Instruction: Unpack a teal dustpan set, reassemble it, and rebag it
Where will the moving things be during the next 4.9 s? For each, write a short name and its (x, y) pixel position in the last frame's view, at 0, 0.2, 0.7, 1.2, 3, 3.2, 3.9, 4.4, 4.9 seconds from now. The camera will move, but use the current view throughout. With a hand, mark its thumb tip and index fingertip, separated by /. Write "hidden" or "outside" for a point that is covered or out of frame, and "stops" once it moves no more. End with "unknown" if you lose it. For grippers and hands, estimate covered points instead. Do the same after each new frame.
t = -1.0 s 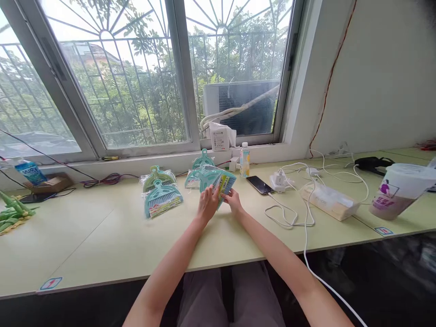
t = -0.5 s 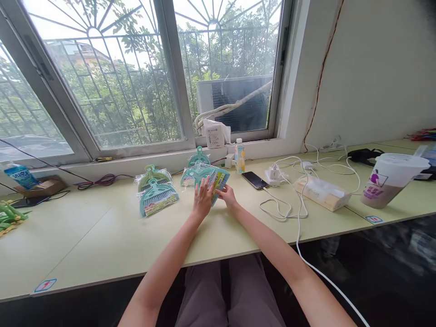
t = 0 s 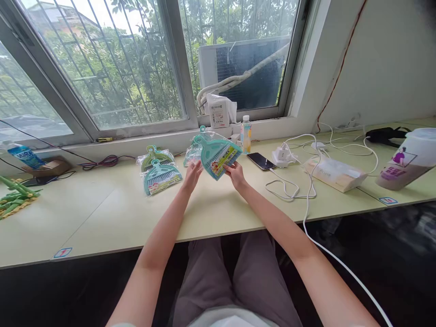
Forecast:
teal dustpan and brush set in clear bag: (218, 154) (218, 156) (217, 159) (213, 160) (207, 164) (216, 158) stops
left hand: (202, 161)/(198, 156) (212, 167)/(214, 163) (215, 169)/(218, 165) (194, 159)/(204, 157) (195, 164)/(201, 163) (196, 164)/(211, 162) (211, 166)/(209, 160) (213, 165)/(211, 158) (214, 168)/(211, 161)
right hand: (222, 165)/(226, 161) (221, 166)/(225, 163) (221, 167)/(225, 163) (219, 168)/(223, 164) (215, 171)/(216, 167) (222, 166)/(224, 163) stops

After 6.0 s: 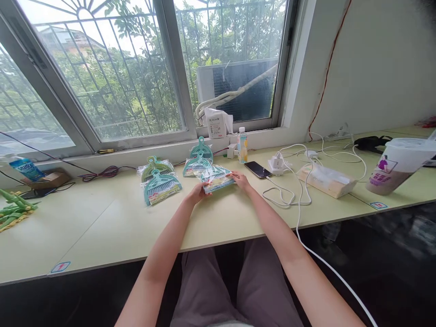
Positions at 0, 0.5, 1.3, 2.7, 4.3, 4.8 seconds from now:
teal dustpan and brush set in clear bag: (217, 179) (219, 176) (215, 174) (179, 195) (204, 183) (197, 186)
teal dustpan and brush set in clear bag: (161, 188) (161, 188) (161, 188) hidden (163, 199) (164, 197)
left hand: (210, 182)/(210, 182) (213, 180)/(207, 172) (205, 180)/(205, 179) (164, 202)/(163, 196) (164, 207)/(140, 200) unknown
right hand: (229, 174)/(228, 174) (230, 177)/(230, 175) (225, 179)/(226, 176) (193, 197)/(194, 191) (217, 188)/(218, 184) (209, 191)/(211, 187)

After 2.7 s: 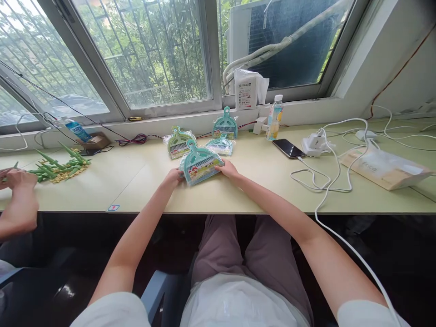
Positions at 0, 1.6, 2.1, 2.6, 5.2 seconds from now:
teal dustpan and brush set in clear bag: (200, 165) (227, 156) (218, 159) (215, 157) (182, 142)
teal dustpan and brush set in clear bag: (220, 145) (220, 145) hidden hidden (233, 148)
left hand: (187, 170)/(186, 165) (188, 174)/(166, 166) unknown
right hand: (214, 168)/(216, 163) (240, 162)/(241, 158) (231, 165)/(234, 161) (228, 164)/(232, 161) (241, 159)/(241, 154)

